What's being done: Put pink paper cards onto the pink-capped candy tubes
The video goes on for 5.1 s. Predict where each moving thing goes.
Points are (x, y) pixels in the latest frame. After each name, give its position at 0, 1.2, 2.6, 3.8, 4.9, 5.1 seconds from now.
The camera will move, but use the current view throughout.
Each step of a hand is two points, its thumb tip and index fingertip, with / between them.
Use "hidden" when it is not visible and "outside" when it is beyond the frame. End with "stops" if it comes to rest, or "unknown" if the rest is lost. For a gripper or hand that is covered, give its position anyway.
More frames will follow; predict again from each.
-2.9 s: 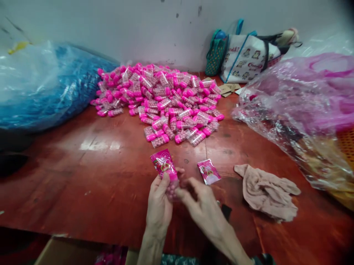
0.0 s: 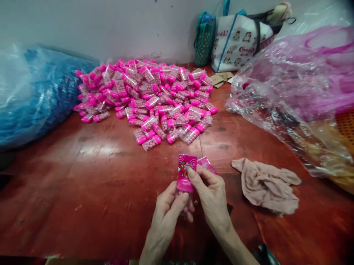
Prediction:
pink-capped candy tube: (184, 194) (172, 192) (170, 195) hidden (173, 190) (174, 186)
pink printed card sleeve: (186, 172) (184, 171) (171, 181) (159, 186) (147, 191) (151, 188)
left hand: (187, 193)/(192, 196) (181, 186)/(174, 176) (160, 173)/(160, 171) (147, 181)/(151, 183) (136, 185)/(139, 186) (138, 184)/(140, 184)
right hand: (190, 172)/(187, 183) (189, 170)/(185, 186) (182, 183)/(173, 175) (162, 195)/(161, 195) (186, 182)/(178, 175) (166, 195)/(166, 180)

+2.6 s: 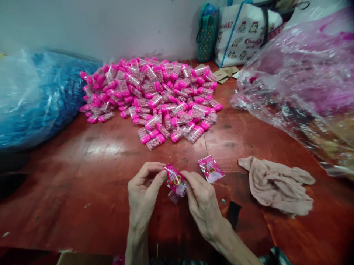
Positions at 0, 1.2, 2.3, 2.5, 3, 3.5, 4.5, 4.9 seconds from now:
pink-capped candy tube: (175, 194) hidden (178, 189) (178, 185) (184, 181) (186, 185) (174, 190) (179, 180)
pink printed card sleeve: (175, 180) (164, 185) (151, 190) (156, 187) (151, 187) (152, 186) (159, 181) (159, 174)
left hand: (165, 172)/(165, 170) (152, 180)/(156, 182) (141, 184)/(143, 185) (143, 182)/(145, 183) (138, 182)/(140, 181) (139, 181)/(140, 180) (158, 176)/(153, 170) (164, 173)/(163, 166)
right hand: (187, 182)/(177, 174) (167, 194)/(166, 194) (191, 181)/(182, 174) (170, 194)/(170, 178) (179, 196)/(168, 188) (185, 191)/(183, 176) (176, 191)/(170, 183) (181, 185)/(177, 172)

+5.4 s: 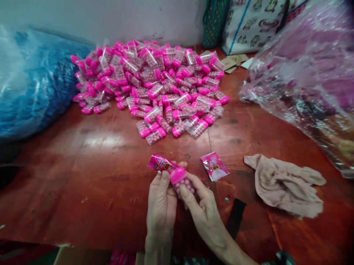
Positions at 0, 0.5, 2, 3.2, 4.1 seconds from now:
pink-capped candy tube: (183, 183) (182, 186) (189, 184) (192, 191) (183, 197)
pink printed card sleeve: (163, 166) (163, 167) (183, 167) (194, 173) (188, 181)
left hand: (168, 168)/(175, 165) (169, 170)/(179, 169) (182, 179)/(189, 173) (196, 192)/(190, 174) (186, 200)/(177, 177)
right hand: (182, 188)/(176, 176) (181, 191)/(176, 177) (186, 188)/(182, 184) (192, 181)/(190, 183) (180, 193)/(177, 196)

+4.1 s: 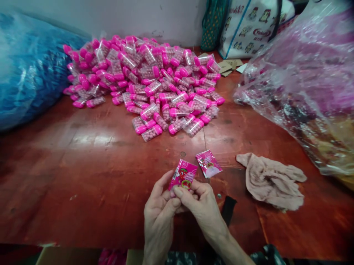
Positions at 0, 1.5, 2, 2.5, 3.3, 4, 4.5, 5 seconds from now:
pink printed card sleeve: (209, 163) (209, 163) (209, 163) (209, 163) (209, 163) (206, 160) (220, 160) (213, 170)
stack of pink card sleeves: (209, 163) (209, 163) (209, 163) (209, 163) (209, 163) (212, 166) (223, 170) (223, 170)

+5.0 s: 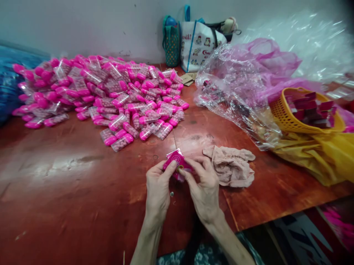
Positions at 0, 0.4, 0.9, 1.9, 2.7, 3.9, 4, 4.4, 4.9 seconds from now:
pink printed card sleeve: (177, 165) (175, 167) (193, 154) (172, 171) (157, 174) (129, 172) (130, 172) (137, 172) (141, 167)
pink-capped candy tube: (165, 130) (165, 130) (165, 130) (165, 130) (165, 130) (157, 174) (159, 175) (165, 181) (163, 178)
left hand: (179, 162)/(180, 163) (177, 163)/(175, 164) (176, 160)/(171, 150) (166, 162)/(166, 168) (147, 165)/(145, 166) (119, 167)/(117, 170) (119, 168)/(117, 170) (134, 166)/(128, 166) (139, 163)/(132, 159)
right hand: (187, 168)/(184, 159) (186, 167)/(184, 180) (200, 158)/(196, 160) (176, 167)/(175, 182) (169, 156)/(170, 176) (156, 181)/(156, 155) (158, 187)/(157, 158) (165, 186)/(159, 165) (162, 182)/(157, 167)

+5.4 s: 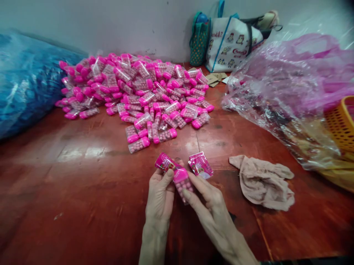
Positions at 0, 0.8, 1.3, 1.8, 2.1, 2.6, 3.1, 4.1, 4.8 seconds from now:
pink printed card sleeve: (169, 166) (174, 164) (176, 166) (183, 166) (183, 166) (180, 167) (177, 167) (185, 175) (191, 179)
pink-capped candy tube: (184, 185) (188, 186) (189, 185) (194, 181) (192, 183) (190, 182) stops
left hand: (176, 168)/(173, 161) (182, 174)/(185, 169) (183, 174)/(187, 171) (192, 177)/(199, 174) (189, 176)/(199, 176) (186, 175)/(199, 175) (183, 174)/(191, 171) (194, 181)/(200, 179) (198, 186)/(206, 183)
right hand: (188, 189)/(181, 174) (191, 190)/(186, 171) (193, 188)/(189, 170) (194, 185)/(191, 199) (190, 186)/(188, 199) (191, 185)/(187, 201) (189, 186)/(183, 199) (193, 186)/(178, 197) (198, 194)/(187, 206)

